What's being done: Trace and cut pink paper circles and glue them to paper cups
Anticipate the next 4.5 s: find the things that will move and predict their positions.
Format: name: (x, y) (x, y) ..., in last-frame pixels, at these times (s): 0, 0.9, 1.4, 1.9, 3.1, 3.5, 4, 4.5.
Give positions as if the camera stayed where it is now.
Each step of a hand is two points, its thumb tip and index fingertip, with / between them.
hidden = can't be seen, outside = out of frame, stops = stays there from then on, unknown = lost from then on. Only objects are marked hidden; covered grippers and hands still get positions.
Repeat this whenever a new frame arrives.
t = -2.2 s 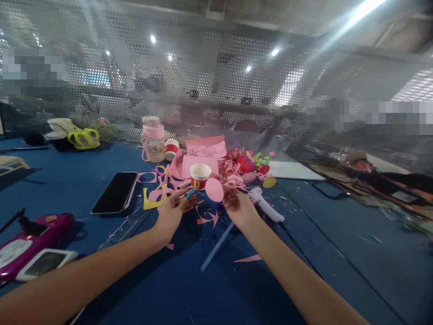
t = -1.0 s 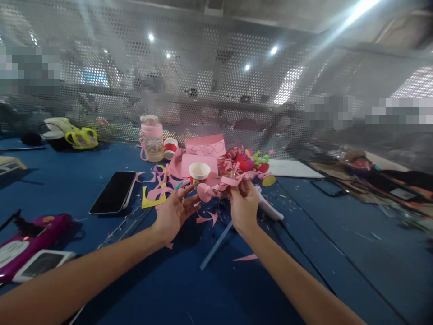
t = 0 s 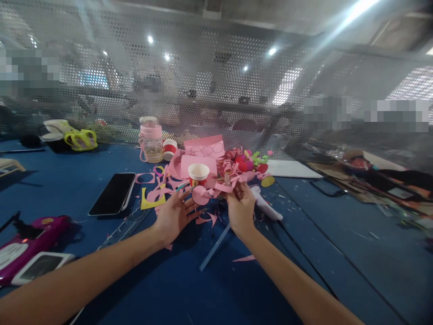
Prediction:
left hand: (181, 188)/(195, 186) (185, 189)/(199, 189) (184, 189)/(197, 191) (184, 189)/(198, 190) (184, 188)/(200, 193) stops
right hand: (224, 184)/(227, 178) (219, 186)/(220, 188) (218, 191)/(212, 188) (221, 188)/(218, 189) (222, 186)/(220, 187) stops

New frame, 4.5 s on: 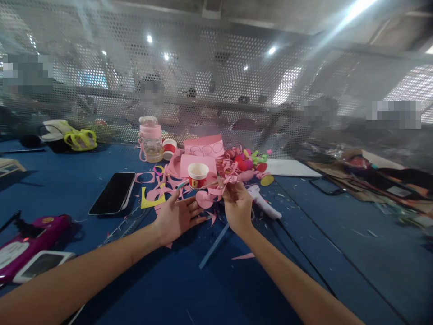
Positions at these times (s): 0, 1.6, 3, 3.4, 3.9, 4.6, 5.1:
pink paper craft with round base: (219, 190) (208, 188) (210, 190) (212, 189) (212, 192) stops
right hand: (220, 185)/(218, 182) (214, 187)/(217, 191) (211, 191)/(214, 197) (215, 189)/(215, 192) (217, 188)/(215, 189) (215, 189)/(211, 192) (218, 189)/(212, 192)

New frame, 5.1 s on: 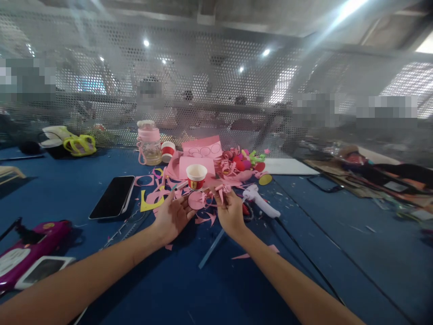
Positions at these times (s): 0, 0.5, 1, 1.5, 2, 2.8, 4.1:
pink paper craft with round base: (211, 194) (213, 193) (211, 194) (211, 195) (207, 196) (228, 124) hidden
left hand: (180, 190)/(195, 189) (178, 190)/(195, 190) (180, 191)/(195, 191) (180, 190)/(197, 192) (180, 192)/(195, 192) (182, 192)/(193, 193) (211, 236)/(210, 237)
right hand: (216, 189)/(210, 193) (218, 188)/(214, 189) (215, 189)/(210, 192) (214, 191)/(209, 192) (210, 192)/(209, 191) (226, 134)/(229, 130) (197, 184)/(195, 181)

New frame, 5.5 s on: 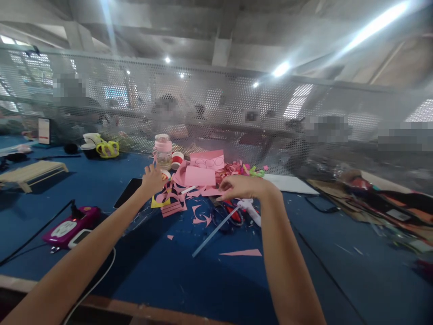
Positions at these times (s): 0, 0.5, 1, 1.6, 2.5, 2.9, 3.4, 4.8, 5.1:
white hot glue gun: (252, 210) (249, 208) (247, 206) (261, 208) (263, 216) stops
lined pink paper strip: (173, 209) hidden hidden (174, 201) (186, 197) (196, 198) (198, 211) (229, 199) (227, 197)
yellow paper scrap: (158, 202) (158, 202) (158, 202) (158, 202) (158, 202) (158, 202) (158, 202) (188, 205) (170, 190)
left hand: (169, 177)/(162, 167) (180, 206)/(177, 197) (181, 202)/(181, 192) (180, 201)/(186, 197) (186, 206)/(183, 187) (188, 212)/(190, 191) (194, 221)/(197, 203) (209, 252)/(210, 220) (186, 206)/(188, 196)
right hand: (220, 200)/(221, 192) (231, 206)/(239, 200) (251, 214)/(260, 208) (268, 211)/(272, 207) (221, 208)/(233, 223) (205, 213)/(207, 207) (199, 216)/(200, 217) (231, 196)/(230, 203) (230, 196)/(228, 205)

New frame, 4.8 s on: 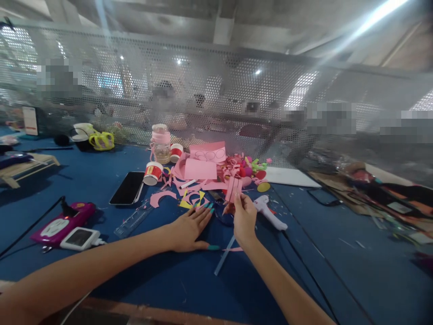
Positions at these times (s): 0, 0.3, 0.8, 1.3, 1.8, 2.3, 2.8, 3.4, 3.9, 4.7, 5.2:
lined pink paper strip: (233, 193) (230, 192) (229, 192) (229, 193) (214, 197) (201, 213) (200, 213) (194, 208) (189, 208) (192, 210) (197, 210)
clear plastic ruler: (133, 219) (133, 219) (133, 219) (135, 212) (137, 207) (138, 203) (140, 196) (166, 198) (189, 199) (201, 205) (203, 228)
yellow paper scrap: (189, 201) (170, 184) stops
left hand: (211, 248)/(212, 215) (187, 200)/(189, 190) (205, 233)/(207, 210) (196, 195)/(195, 182) (193, 196)/(199, 188) (152, 221)/(157, 200) (146, 220)/(155, 190) (157, 198)/(171, 184) (202, 225)/(209, 200) (176, 198)/(190, 192) (186, 221)/(201, 215)
right hand: (236, 191)/(233, 199) (234, 191)/(232, 200) (232, 192)/(230, 201) (232, 192)/(230, 200) (217, 197)/(221, 202) (201, 211)/(208, 206) (201, 211)/(207, 206) (197, 214)/(196, 204) (210, 199)/(199, 204) (232, 192)/(239, 188) (236, 194)/(237, 194)

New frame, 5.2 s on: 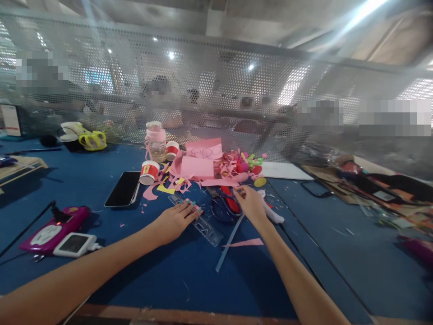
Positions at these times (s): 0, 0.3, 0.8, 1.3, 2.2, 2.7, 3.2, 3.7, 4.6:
red utility knife: (229, 198) (229, 198) hidden hidden (222, 186) (221, 199) (221, 197) (222, 191) (221, 190)
left hand: (185, 220)/(200, 213) (185, 221)/(200, 213) (189, 221)/(199, 214) (194, 230)/(201, 212) (200, 247)/(203, 215) (200, 249)/(204, 217) (199, 247)/(203, 217) stops
right hand: (234, 190)/(234, 190) (224, 190)/(230, 197) unknown

